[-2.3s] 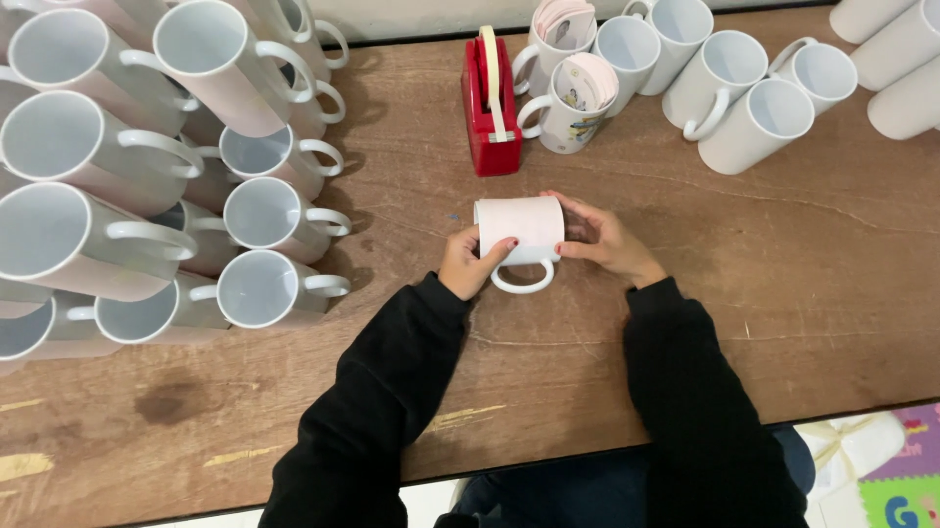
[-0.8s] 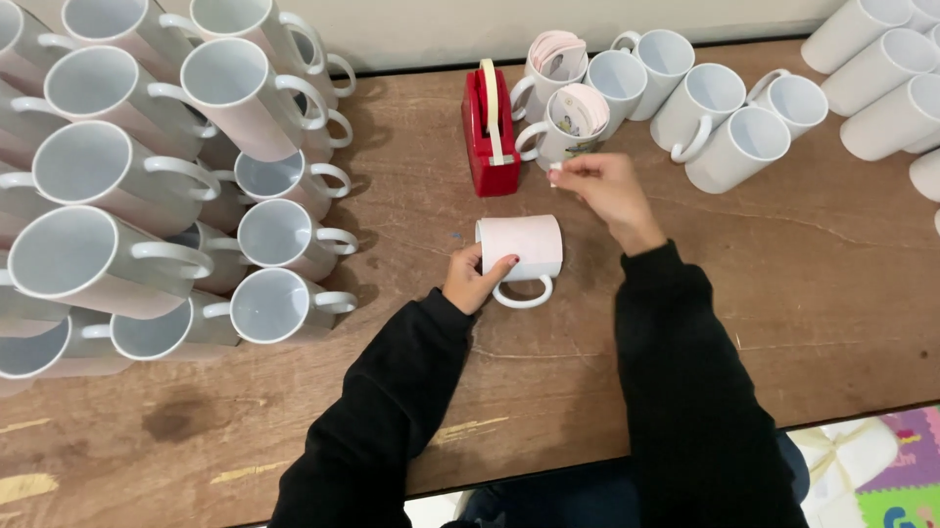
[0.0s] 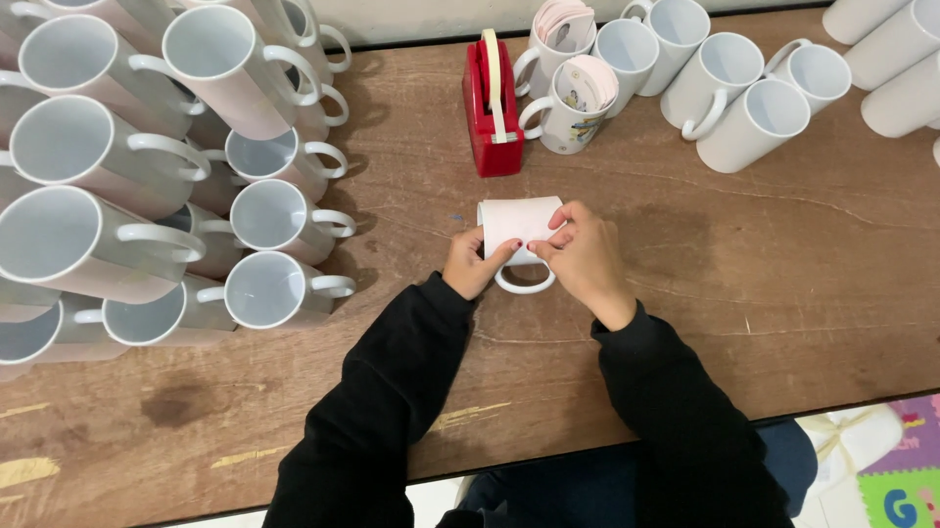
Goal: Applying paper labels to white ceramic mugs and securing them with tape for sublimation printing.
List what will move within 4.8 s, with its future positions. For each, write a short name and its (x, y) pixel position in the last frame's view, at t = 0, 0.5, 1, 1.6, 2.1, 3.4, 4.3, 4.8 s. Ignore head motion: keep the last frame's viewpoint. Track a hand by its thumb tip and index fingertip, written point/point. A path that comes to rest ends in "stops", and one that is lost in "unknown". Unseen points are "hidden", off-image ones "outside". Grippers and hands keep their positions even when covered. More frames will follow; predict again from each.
white mug with paper label: (520, 230) (521, 231) (523, 234) (295, 196) (209, 156) (238, 140) stops
white ceramic mug: (755, 126) (755, 126) (755, 126) (755, 126) (755, 126) (740, 121) (672, 190) (507, 252)
left hand: (518, 242)/(509, 247) (521, 242)/(509, 248) (516, 239)/(510, 243) (382, 179)/(341, 190) (293, 205)/(275, 209) (737, 150)/(736, 145) (711, 206)/(689, 196) (512, 276)/(498, 277)
right hand: (536, 245)/(552, 231) (527, 233)/(524, 220) (521, 264)/(535, 206) (398, 212)/(380, 204) (291, 144)/(293, 154) (726, 197)/(733, 170) (694, 246)/(739, 175) (534, 310)/(546, 228)

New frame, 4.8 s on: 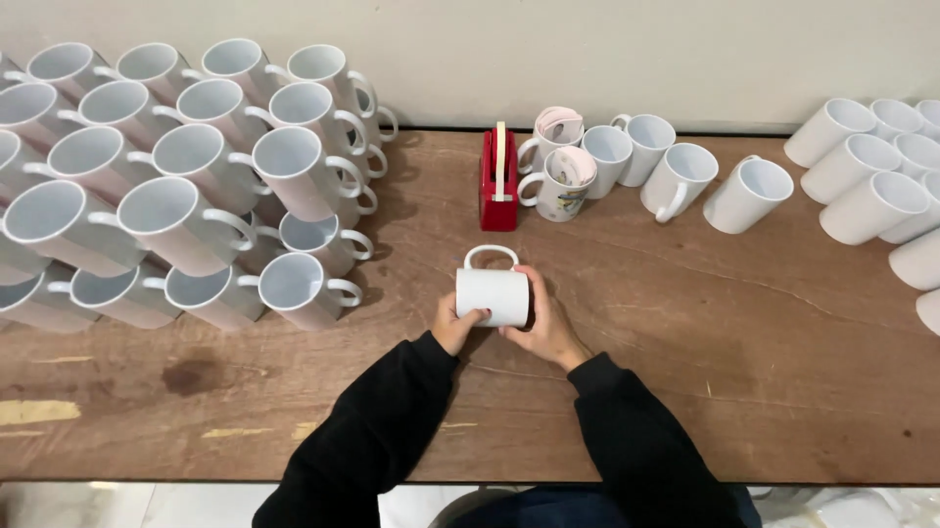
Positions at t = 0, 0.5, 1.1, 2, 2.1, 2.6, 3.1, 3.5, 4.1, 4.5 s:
pale pink paper label: hidden hidden (565, 111) (487, 298) (485, 290) (491, 287) (491, 291) stops
left hand: (489, 310)/(478, 309) (489, 308)/(476, 310) (487, 309)/(474, 313) (479, 305)/(478, 306) (479, 302)/(478, 304) (466, 287)/(453, 286) (489, 313)/(482, 270) stops
right hand: (501, 336)/(518, 268) (531, 162)/(545, 154) (543, 126)/(549, 134) (462, 272)/(451, 259) (459, 273)/(456, 251) (499, 306)/(502, 267) (501, 326)/(511, 260) (507, 324)/(521, 265) (521, 306)/(525, 272) (524, 306)/(524, 272)

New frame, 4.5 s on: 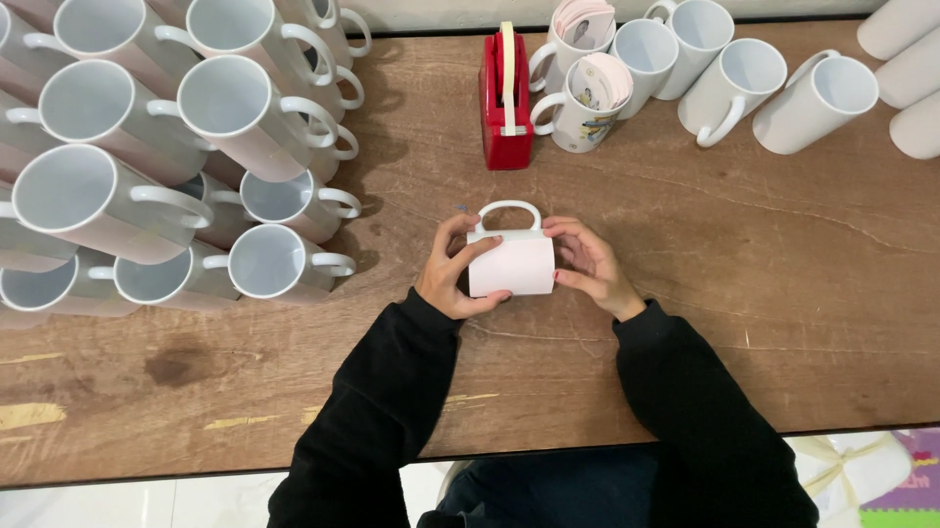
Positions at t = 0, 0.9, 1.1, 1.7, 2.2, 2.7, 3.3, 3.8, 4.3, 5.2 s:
small piece of tape: hidden hidden hidden (508, 130) (527, 149) (521, 235) (514, 241) (514, 239) (512, 239) hidden
right hand: (550, 275)/(547, 232) (567, 245)/(552, 226) (549, 154)/(552, 138) (507, 129)/(510, 126) (525, 149)/(530, 150) (520, 241)/(525, 234) (512, 250)/(517, 239) (515, 246)/(521, 238) (510, 253)/(520, 233) (536, 284)/(535, 238)

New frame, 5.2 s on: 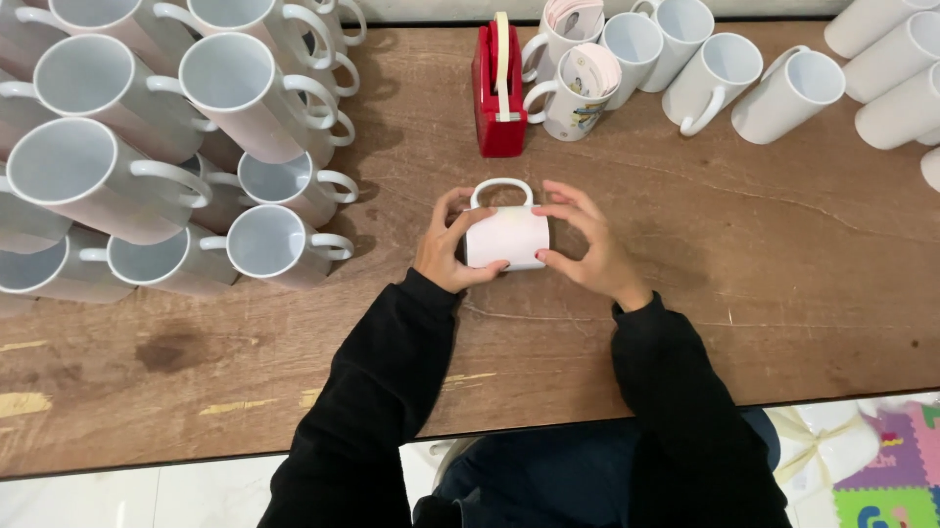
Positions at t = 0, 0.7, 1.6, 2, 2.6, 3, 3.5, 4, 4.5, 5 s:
pale pink paper label: (507, 239) (505, 220) (506, 220) (503, 219) (503, 219) (503, 218) (502, 217) (502, 219) (506, 242) (500, 257)
small piece of tape: hidden hidden (504, 113) (502, 113) (537, 133) (515, 245) (510, 242) hidden hidden hidden
left hand: (508, 265)/(492, 211) (496, 241)/(486, 250) (498, 240)/(483, 254) (495, 241)/(482, 255) (495, 241)/(481, 255) (497, 239)/(482, 252) (495, 241)/(482, 255) (496, 238)/(483, 252) (505, 276)/(491, 268) (455, 238)/(481, 247)
right hand: (533, 259)/(532, 214) (530, 237)/(527, 191) (507, 107)/(509, 103) (504, 113)/(503, 114) (540, 132)/(539, 126) (518, 245)/(526, 232) (511, 231)/(533, 237) (499, 234)/(515, 206) (518, 292)/(550, 190) (530, 289)/(534, 209)

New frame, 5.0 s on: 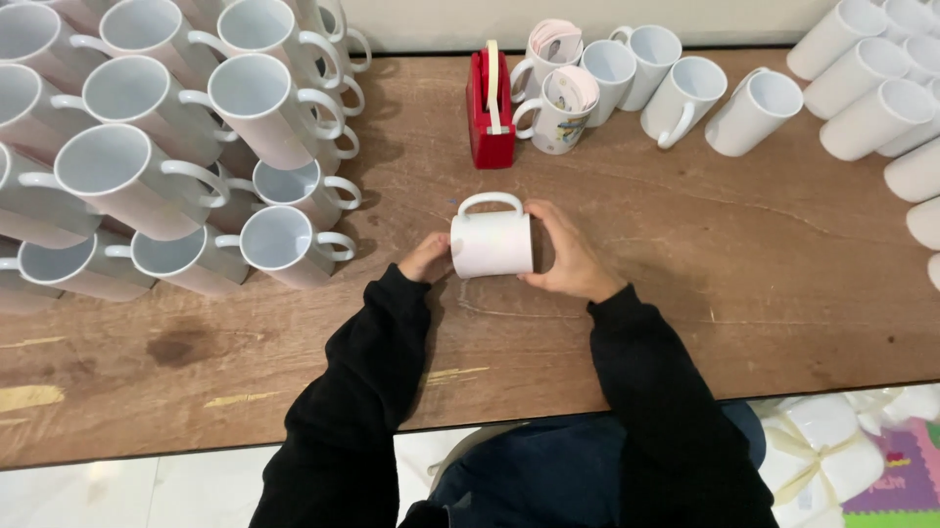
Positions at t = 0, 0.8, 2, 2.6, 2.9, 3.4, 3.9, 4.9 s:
white ceramic mug: (492, 243) (518, 239) stops
pale pink paper label: hidden hidden (569, 63) (511, 212) (514, 229) stops
left hand: (450, 237)/(474, 247) (513, 256)/(508, 241) (510, 244)/(506, 238) (490, 229)/(501, 240) (489, 230)/(494, 226) (513, 236)/(503, 206) stops
right hand: (520, 282)/(521, 207) (573, 231)/(546, 206) (589, 68)/(587, 73) (492, 257)/(489, 223) (523, 240)/(524, 204) (550, 226)/(543, 189) (550, 218)/(539, 197) (547, 223)/(539, 202)

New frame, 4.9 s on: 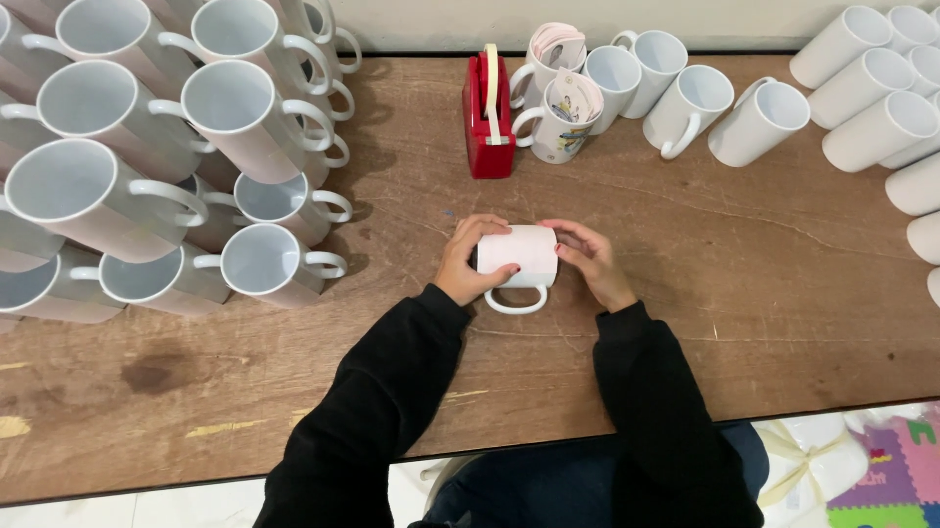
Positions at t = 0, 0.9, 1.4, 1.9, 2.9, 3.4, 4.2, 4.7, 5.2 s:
small piece of tape: hidden (495, 135) (498, 155) (521, 164) (517, 226) hidden hidden hidden hidden
right hand: (553, 245)/(544, 221) (496, 129)/(494, 128) (495, 155)/(497, 156) (523, 161)/(522, 161) (519, 233)/(532, 209) (523, 241)/(514, 235) (548, 269)/(547, 225) (540, 223)/(546, 170) (492, 133)/(496, 130)

